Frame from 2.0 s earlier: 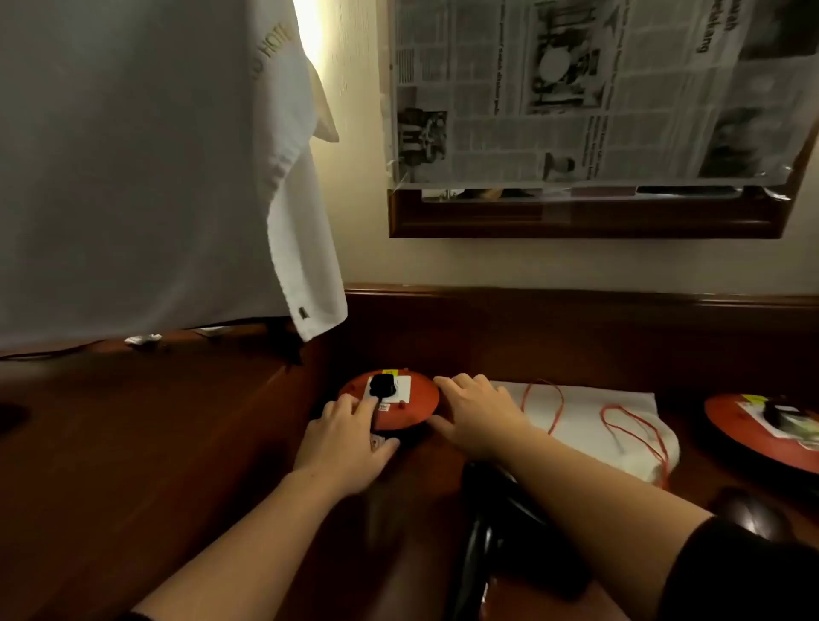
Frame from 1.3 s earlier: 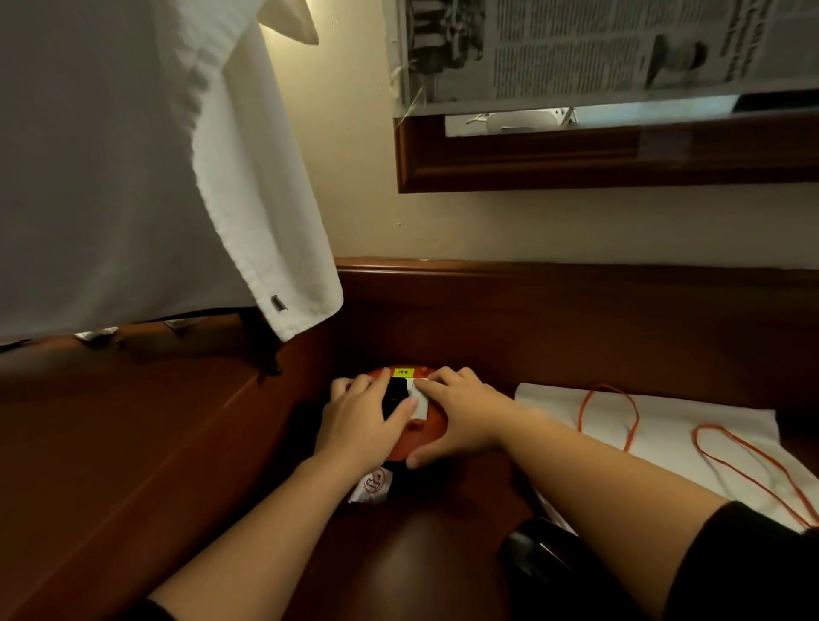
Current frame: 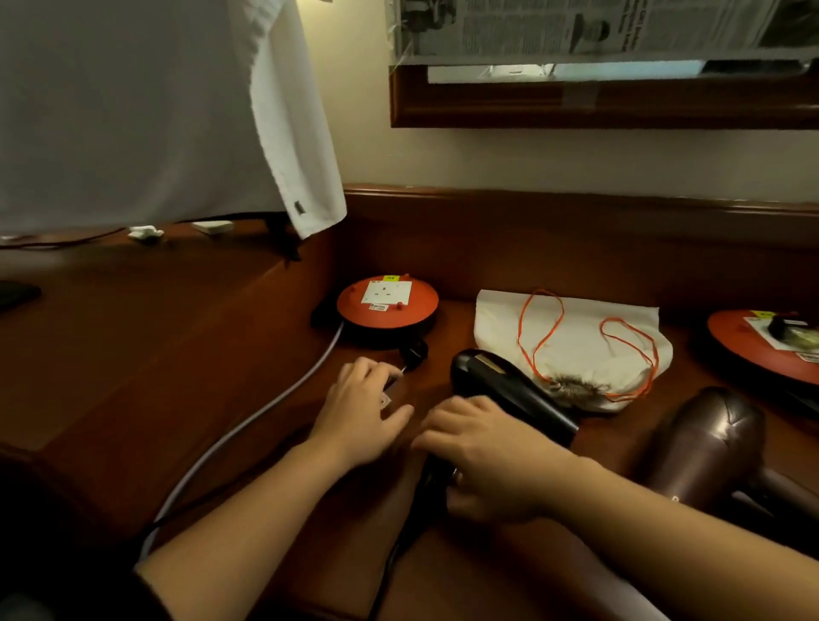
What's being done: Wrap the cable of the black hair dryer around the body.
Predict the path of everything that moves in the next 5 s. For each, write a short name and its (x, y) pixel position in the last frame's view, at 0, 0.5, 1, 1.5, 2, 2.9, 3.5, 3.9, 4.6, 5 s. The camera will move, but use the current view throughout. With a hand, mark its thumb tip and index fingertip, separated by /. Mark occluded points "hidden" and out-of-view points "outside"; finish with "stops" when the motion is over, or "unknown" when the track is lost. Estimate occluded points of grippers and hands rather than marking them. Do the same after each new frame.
black hair dryer with cable: (496, 391) (512, 424) (527, 338) (542, 352) (521, 375) (501, 366) (448, 301) (435, 293) (437, 325) (411, 298)
left hand: (410, 405)/(399, 374) (438, 446)/(427, 449) (436, 390)/(439, 415) (477, 456)/(475, 479) (484, 385)/(489, 370) (509, 371)/(509, 364) (471, 294)/(423, 273) (434, 252)/(409, 266) (469, 305)/(443, 277) (437, 263)/(397, 229)
right hand: (440, 493)/(409, 444) (455, 374)/(436, 342) (576, 247)/(582, 228) (590, 234)/(590, 210) (552, 265)/(546, 249) (538, 248)/(530, 228) (487, 330)/(481, 342) (509, 315)/(504, 344) (531, 261)/(527, 285) (508, 307)/(497, 309)

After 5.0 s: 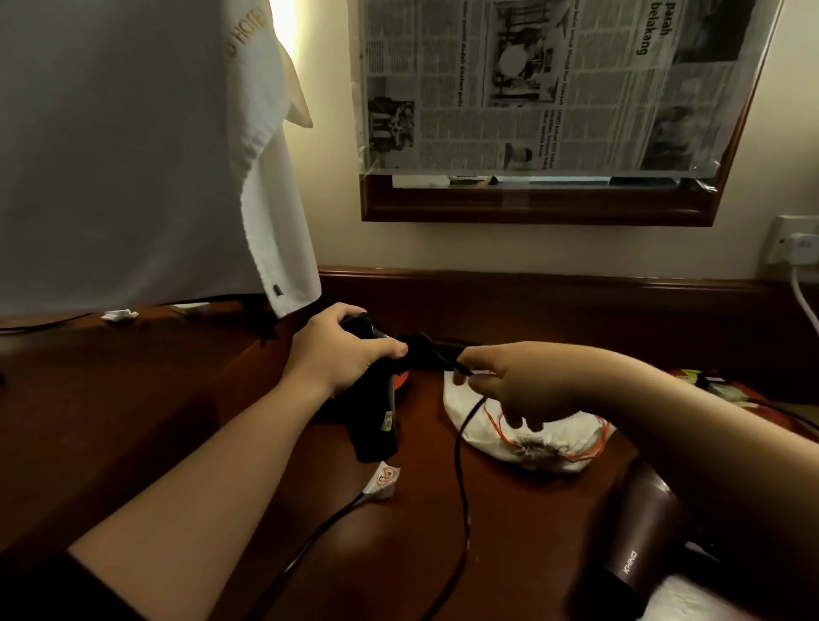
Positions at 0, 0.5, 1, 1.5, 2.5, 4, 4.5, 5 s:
black hair dryer with cable: (383, 371) (380, 362) (396, 380) (396, 410) (379, 407) (303, 386) (319, 387) (330, 385)
left hand: (405, 341)/(368, 311) (392, 327)/(355, 312) (405, 359)/(400, 334) (434, 384)/(416, 350) (407, 382)/(387, 345) (320, 352)/(309, 330) (336, 352)/(323, 335) (343, 356)/(327, 332)
right hand: (468, 379)/(459, 381) (458, 356)/(452, 362) (464, 390)/(480, 414) (470, 355)/(471, 357) (536, 414)/(522, 411) (538, 403)/(531, 417) (530, 411)/(535, 425) (503, 405)/(518, 394)

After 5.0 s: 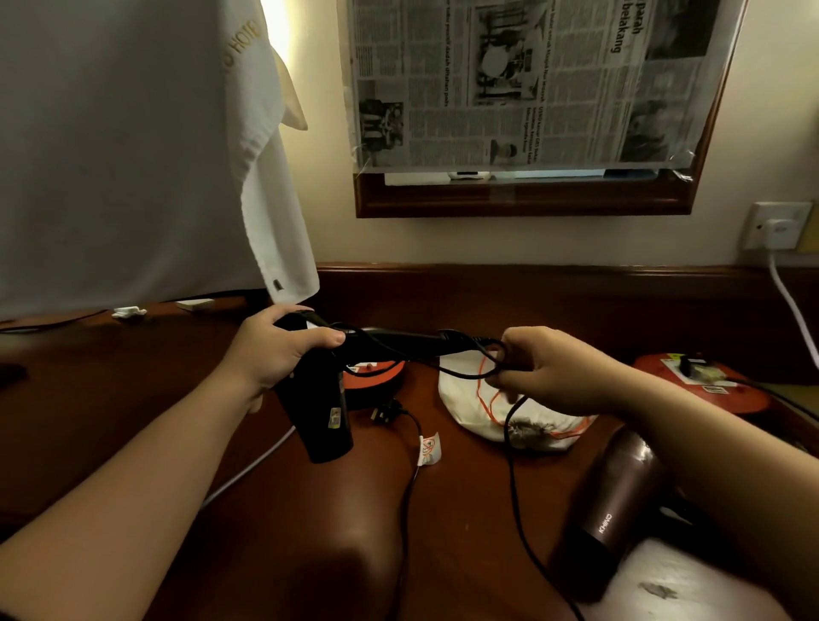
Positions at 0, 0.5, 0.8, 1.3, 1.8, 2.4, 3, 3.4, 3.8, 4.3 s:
black hair dryer with cable: (325, 366) (350, 388) (353, 371) (355, 415) (348, 383) (352, 403) (339, 371) (326, 369) (334, 386) (311, 354)
left hand: (338, 340)/(323, 319) (378, 358)/(349, 326) (373, 338)/(349, 321) (385, 386)/(380, 357) (374, 345)/(346, 316) (375, 372)/(372, 334) (342, 336)/(347, 308) (345, 333)/(324, 302) (341, 355)/(347, 318) (325, 313)/(301, 289)
right hand: (484, 381)/(499, 372) (452, 301)/(442, 325) (411, 443)/(394, 449) (455, 375)/(466, 398) (434, 405)/(445, 420) (464, 389)/(480, 397) (429, 415)/(474, 460) (442, 374)/(437, 387) (457, 393)/(466, 410) (435, 396)/(442, 415)

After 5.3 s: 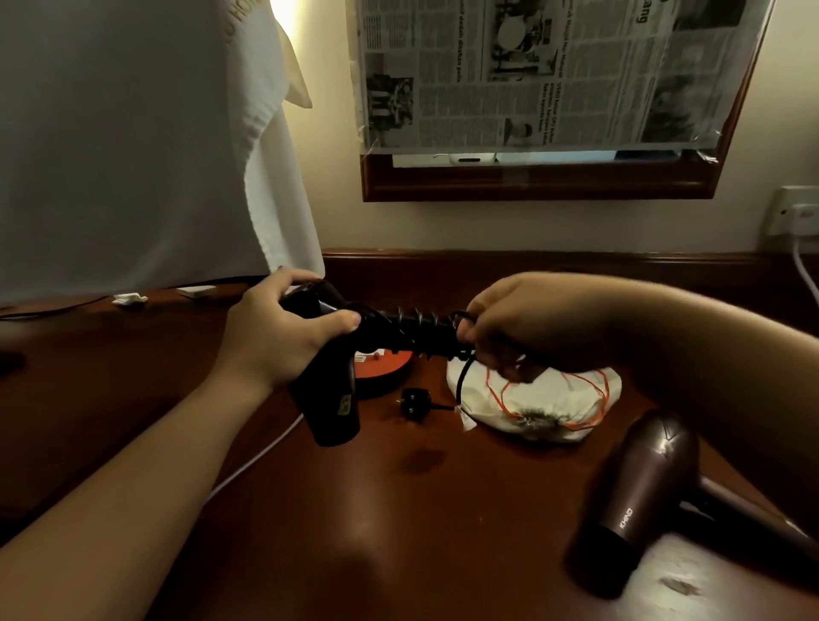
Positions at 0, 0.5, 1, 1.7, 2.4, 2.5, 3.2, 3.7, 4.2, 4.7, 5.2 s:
black hair dryer with cable: (339, 352) (356, 333) (348, 358) (361, 391) (359, 359) (357, 377) (361, 364) (351, 337) (364, 381) (381, 422) (369, 459)
left hand: (357, 318)/(330, 286) (356, 299)/(340, 274) (341, 320)/(352, 290) (381, 362)/(372, 316) (354, 331)/(353, 296) (361, 344)/(359, 297) (365, 325)/(369, 288) (365, 299)/(333, 282) (369, 348)/(372, 318) (398, 388)/(399, 360) (395, 408)/(366, 407)
right hand: (472, 343)/(462, 348) (465, 412)/(457, 426) (474, 382)/(463, 390) (477, 358)/(484, 351) (456, 360)/(464, 374) (469, 340)/(489, 344) (436, 322)/(467, 330) (437, 388)/(435, 394) (428, 296)/(429, 272) (435, 361)/(413, 369) (408, 425)/(393, 410)

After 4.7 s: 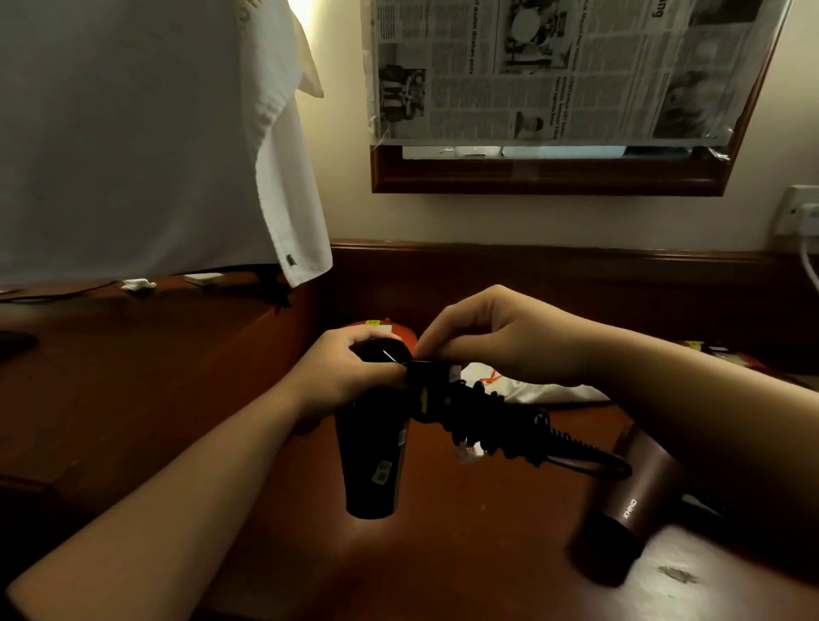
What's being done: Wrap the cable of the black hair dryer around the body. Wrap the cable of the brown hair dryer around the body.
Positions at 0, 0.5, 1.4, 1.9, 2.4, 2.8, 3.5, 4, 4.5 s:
black hair dryer with cable: (389, 405) (375, 442) (331, 467) (343, 441) stops
left hand: (405, 373)/(406, 346) (401, 395)/(372, 394) (346, 398)/(337, 393) (379, 396)/(382, 377) (593, 414)/(586, 388) (680, 383)/(678, 351) (686, 385)/(696, 356) (677, 377)/(665, 358) (708, 477)/(666, 397)
right hand: (443, 347)/(421, 354) (414, 410)/(399, 395) (378, 475)/(353, 413) (412, 463)/(396, 389) (606, 410)/(600, 361) (718, 371)/(735, 333) (699, 350)/(729, 359) (711, 401)/(736, 398) (724, 446)/(740, 417)

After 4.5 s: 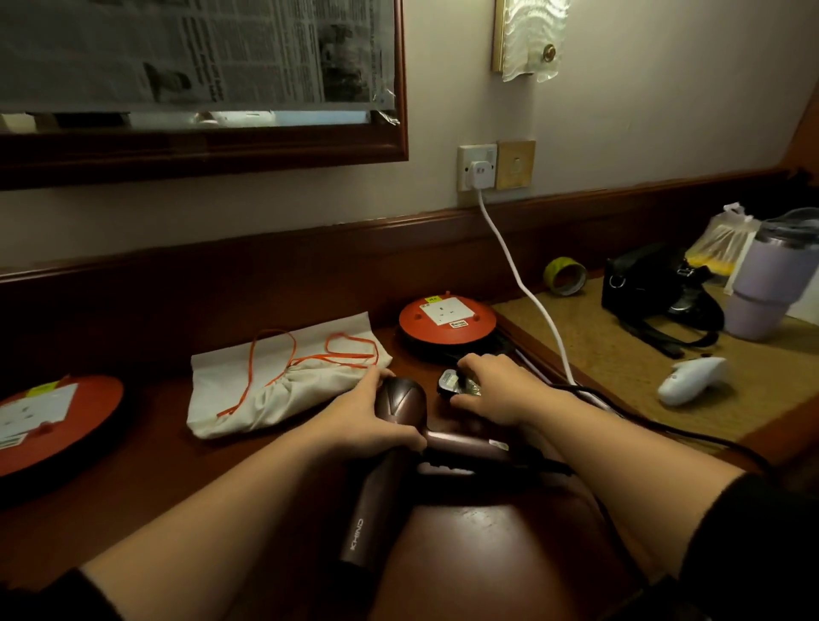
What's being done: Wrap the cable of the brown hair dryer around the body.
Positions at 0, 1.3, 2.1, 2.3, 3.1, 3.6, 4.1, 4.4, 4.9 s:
brown hair dryer with cable: (397, 455) (242, 391) (273, 409) (271, 412) (209, 380) (179, 449) (154, 453) (167, 445) (174, 396)
left hand: (427, 445)/(396, 372) (244, 357)/(165, 326) (264, 367)/(198, 334) (263, 360)/(197, 330) (185, 329)/(156, 291) (231, 384)/(190, 335) (195, 398)/(180, 332) (213, 382)/(172, 322) (181, 337)/(125, 293)
right hand: (448, 398)/(460, 364) (304, 323)/(315, 386) (280, 378)/(291, 412) (275, 382)/(285, 418) (345, 383)/(367, 405) (251, 399)/(268, 409) (209, 383)/(258, 383) (265, 358)/(280, 381) (223, 422)/(247, 451)

